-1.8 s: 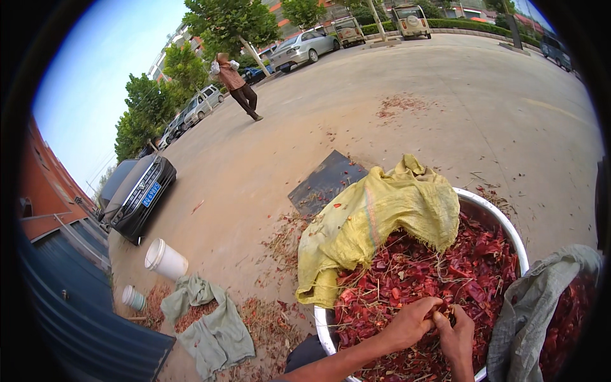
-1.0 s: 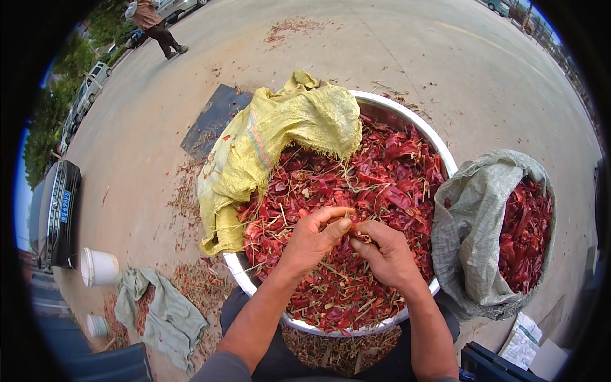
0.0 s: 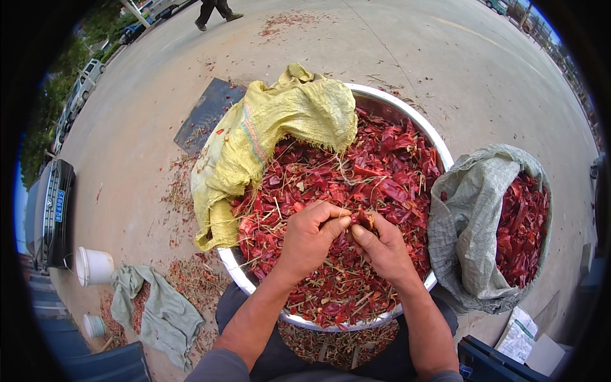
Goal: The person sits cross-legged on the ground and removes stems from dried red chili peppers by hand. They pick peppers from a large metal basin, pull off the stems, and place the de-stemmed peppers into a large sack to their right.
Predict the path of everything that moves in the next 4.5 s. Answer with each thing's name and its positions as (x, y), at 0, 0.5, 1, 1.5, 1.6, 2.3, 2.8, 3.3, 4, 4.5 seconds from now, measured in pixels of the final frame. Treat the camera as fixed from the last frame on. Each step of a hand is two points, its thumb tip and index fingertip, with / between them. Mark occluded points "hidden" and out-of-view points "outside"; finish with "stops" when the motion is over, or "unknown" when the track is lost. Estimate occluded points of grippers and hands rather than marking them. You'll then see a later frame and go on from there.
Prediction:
handful of dried red chili peppers: (362, 221) (366, 221) (379, 214) (368, 215) (367, 215) (358, 232) (364, 226) (370, 218) (365, 226) (369, 229)
left hand: (346, 219)/(346, 210) (347, 223)/(347, 213) (350, 228)/(351, 208) (352, 228)/(348, 213) (349, 224)/(344, 212) (337, 212)/(337, 217) (319, 201)/(320, 203) (347, 220)/(351, 208) (351, 225)/(352, 217) (355, 223)/(352, 218)
right hand: (356, 228)/(351, 227) (357, 227)/(357, 223) (362, 222)/(380, 202) (364, 221)/(364, 221) (363, 223)/(363, 222) (348, 232)/(352, 224) (351, 226)/(350, 226) (360, 218)/(358, 215) (351, 232)/(349, 231) (352, 235)/(350, 232)

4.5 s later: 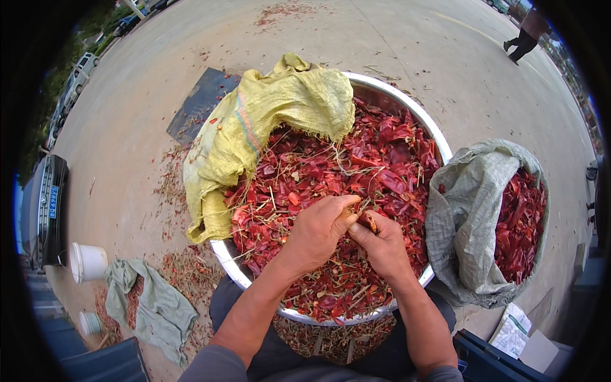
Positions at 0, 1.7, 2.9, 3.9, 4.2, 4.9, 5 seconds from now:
handful of dried red chili peppers: (368, 221) (367, 208) hidden (425, 205) (424, 209) (338, 232) (347, 224)
left hand: (354, 215)/(350, 209) (337, 206)/(346, 195) (341, 228)/(341, 235) (320, 180)/(310, 160) (317, 182)/(314, 174) (317, 252)/(313, 231) (307, 252)/(296, 227)
right hand: (350, 227)/(347, 224) (358, 202)/(353, 202) (359, 252)/(359, 251) (423, 193)/(414, 189) (419, 195)/(412, 193) (325, 240)/(326, 234) (336, 230)/(336, 226)

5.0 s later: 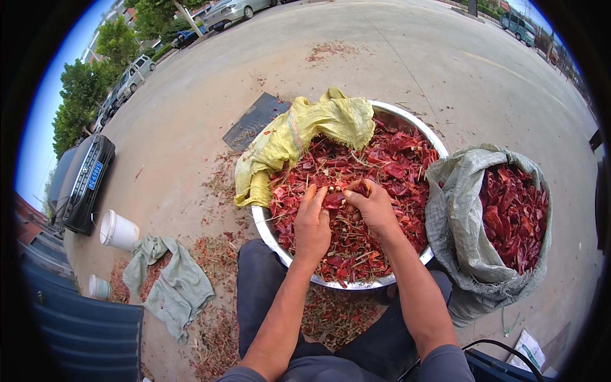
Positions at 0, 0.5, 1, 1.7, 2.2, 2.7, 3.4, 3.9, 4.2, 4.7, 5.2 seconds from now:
handful of dried red chili peppers: (355, 189) (346, 198) (327, 219) (328, 220) (331, 219) (332, 217) (329, 220) (339, 218) (330, 219) (338, 221) (333, 235)
left hand: (324, 210)/(319, 187) (311, 204)/(311, 195) (316, 217)/(313, 211) (305, 218)/(303, 217) (312, 220)/(313, 213) (312, 221)/(308, 211) (312, 222)/(309, 209) (317, 224)/(320, 217) (313, 221)/(314, 211) (325, 223)/(322, 218) (293, 186)/(301, 194)
right hand: (346, 191)/(347, 191) (339, 199)/(340, 198) (318, 227)/(318, 216) (320, 232)/(319, 222) (323, 227)/(322, 225) (323, 223)/(323, 215) (326, 225)/(323, 224) (331, 222)/(327, 226) (323, 226)/(321, 217) (329, 229)/(329, 229) (331, 238)/(332, 230)

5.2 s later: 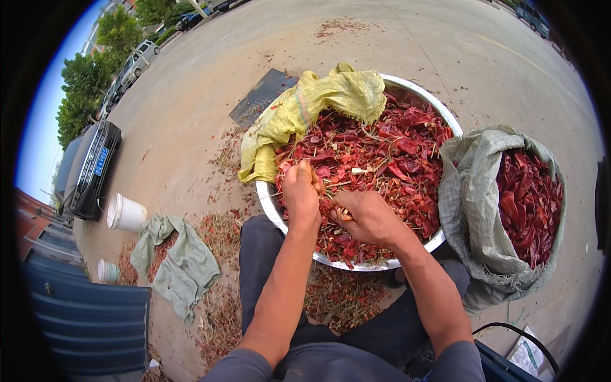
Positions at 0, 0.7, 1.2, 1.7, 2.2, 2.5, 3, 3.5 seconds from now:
handful of dried red chili peppers: (342, 212) (395, 171) (391, 169) (387, 166) (403, 161) (393, 158) (374, 161) hidden
dark red dried chili pepper: hidden hidden (374, 163) (370, 174) (394, 176) hidden hidden hidden
broad red dried chili pepper: hidden hidden hidden hidden hidden (361, 153) (351, 161) hidden
left hand: (300, 160)/(308, 169) (320, 162)/(316, 159) (367, 171)/(368, 176) (358, 157)/(360, 151) (335, 171)/(341, 164) (352, 156)/(356, 145) (354, 173)/(355, 158) (341, 180)/(348, 166)
right hand: (339, 215)/(340, 207) (377, 162)/(380, 172) (373, 166)/(376, 165) (377, 165)/(378, 161) (395, 148)/(398, 150) (379, 159)/(380, 157) (362, 156)/(373, 156) (371, 159)/(383, 157)

